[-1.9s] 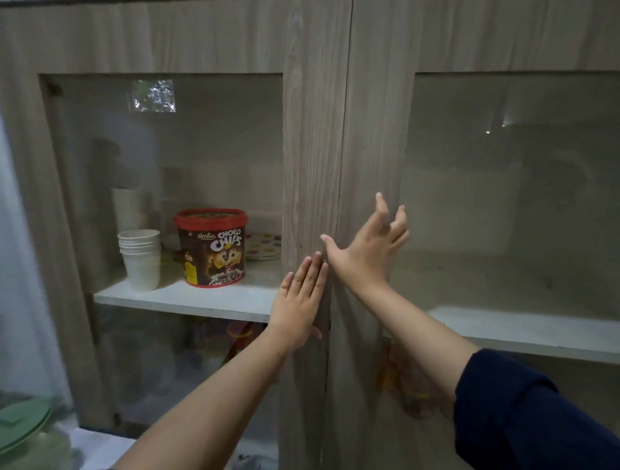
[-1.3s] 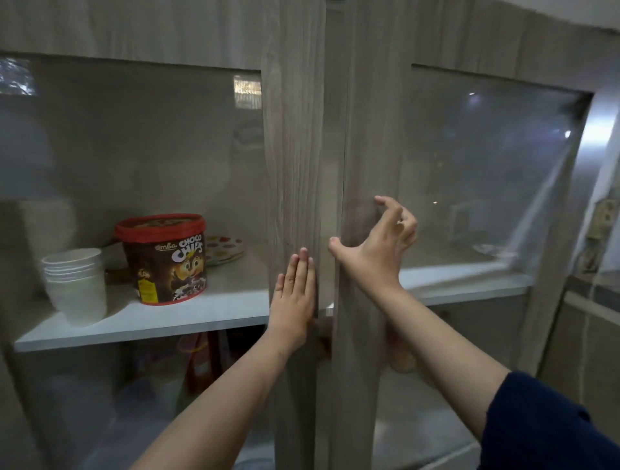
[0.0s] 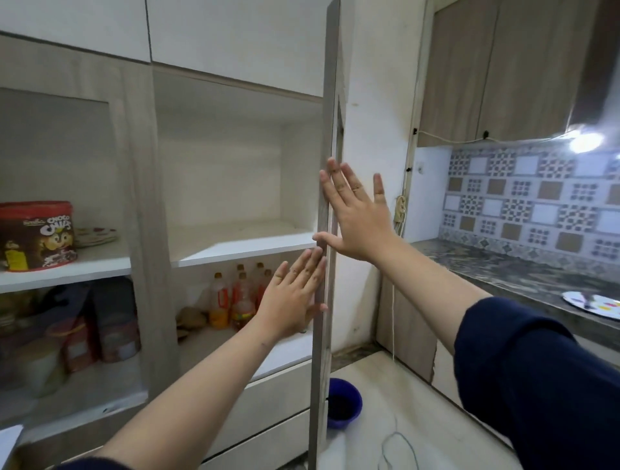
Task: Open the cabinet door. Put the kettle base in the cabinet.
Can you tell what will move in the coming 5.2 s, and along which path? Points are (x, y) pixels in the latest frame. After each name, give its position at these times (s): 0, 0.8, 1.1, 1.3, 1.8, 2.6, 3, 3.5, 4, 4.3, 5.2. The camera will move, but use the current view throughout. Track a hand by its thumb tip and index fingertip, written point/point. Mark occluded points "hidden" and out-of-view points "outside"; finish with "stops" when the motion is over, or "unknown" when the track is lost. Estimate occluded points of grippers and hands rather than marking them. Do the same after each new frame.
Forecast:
wood-framed glass cabinet door: (329, 252) (389, 257) (397, 244) (403, 240) (380, 253) stops
left hand: (329, 299)/(322, 256) (475, 321)/(474, 265) (500, 311)/(498, 262) (506, 307)/(504, 259) (402, 265)/(388, 241) (136, 331)/(107, 314) outside unknown
right hand: (315, 234)/(326, 170) (472, 233)/(502, 174) (484, 223)/(529, 177) (487, 219)/(536, 179) (410, 230)/(424, 204) (150, 307)/(148, 284) outside outside unknown

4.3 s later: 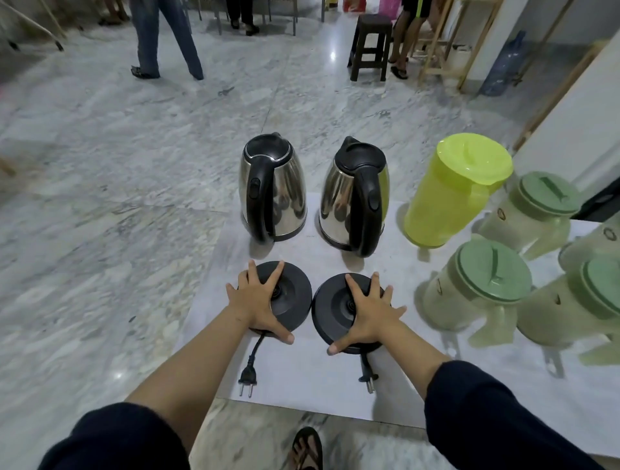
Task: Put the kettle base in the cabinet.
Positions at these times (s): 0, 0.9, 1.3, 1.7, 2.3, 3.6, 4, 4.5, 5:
round black kettle base: (279, 296) (295, 354) outside hidden hidden hidden hidden hidden hidden
round black kettle base: (348, 311) (386, 380) outside hidden hidden hidden hidden hidden hidden
left hand: (294, 342)/(281, 259) (312, 419)/(291, 333) outside unknown
right hand: (330, 352)/(348, 274) (362, 435)/(401, 374) outside unknown

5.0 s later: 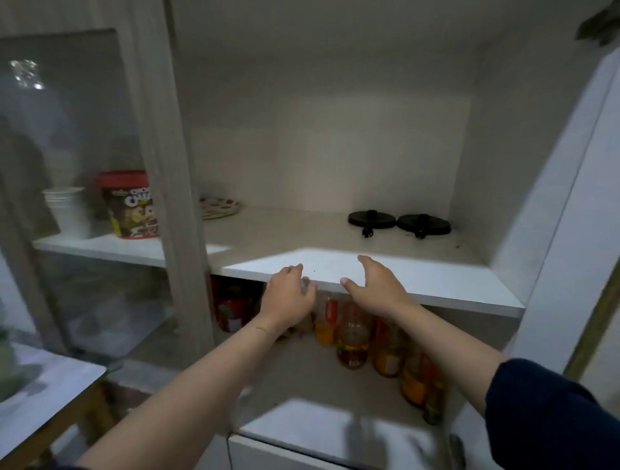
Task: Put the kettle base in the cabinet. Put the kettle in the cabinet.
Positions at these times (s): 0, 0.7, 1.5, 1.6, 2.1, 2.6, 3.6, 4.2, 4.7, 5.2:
steel kettle with silver-rimmed lid: hidden hidden hidden hidden hidden hidden outside (261, 198) (356, 167) (370, 173)
steel kettle with black lid: outside outside outside outside outside outside outside (366, 191) (418, 166) (425, 183)
left hand: (314, 280)/(300, 264) outside unknown
right hand: (341, 277)/(359, 254) outside outside outside outside outside outside (423, 187)/(420, 205) (438, 153)/(440, 161) (439, 172)/(441, 181)

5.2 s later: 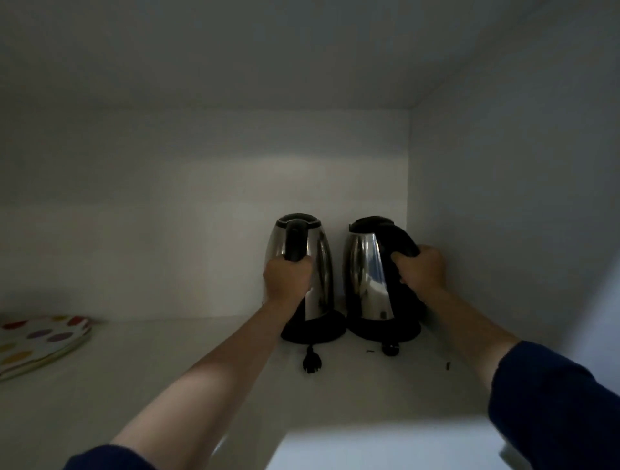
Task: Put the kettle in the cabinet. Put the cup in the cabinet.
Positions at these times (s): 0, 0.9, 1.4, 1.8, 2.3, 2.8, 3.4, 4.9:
steel kettle with silver-rimmed lid: (299, 271) (313, 277) (309, 277) (307, 276) (309, 283) (302, 284) stops
left hand: (307, 261)/(308, 270) (346, 254)/(341, 271) (356, 250)/(340, 256) (360, 256)/(345, 277) (332, 286)/(329, 307) outside unknown
right hand: (394, 256)/(399, 267) (399, 258)/(405, 263) (401, 243)/(414, 248) (404, 251)/(419, 258) (393, 269)/(422, 243) outside unknown

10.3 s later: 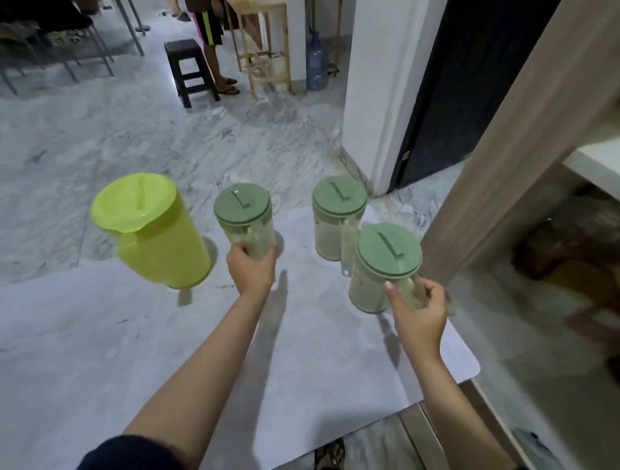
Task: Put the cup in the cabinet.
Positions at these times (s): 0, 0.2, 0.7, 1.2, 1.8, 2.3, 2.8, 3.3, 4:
translucent pitcher with green lid: (246, 221) (248, 220) (256, 283) hidden hidden hidden hidden hidden hidden
wide translucent pitcher with green lid: (383, 267) (385, 266) (419, 418) hidden hidden hidden hidden hidden hidden
left hand: (273, 243)/(257, 247) (264, 241)/(256, 244) (254, 333)/(245, 334) unknown
right hand: (388, 284)/(412, 282) (393, 281)/(403, 291) (438, 431)/(440, 456) unknown

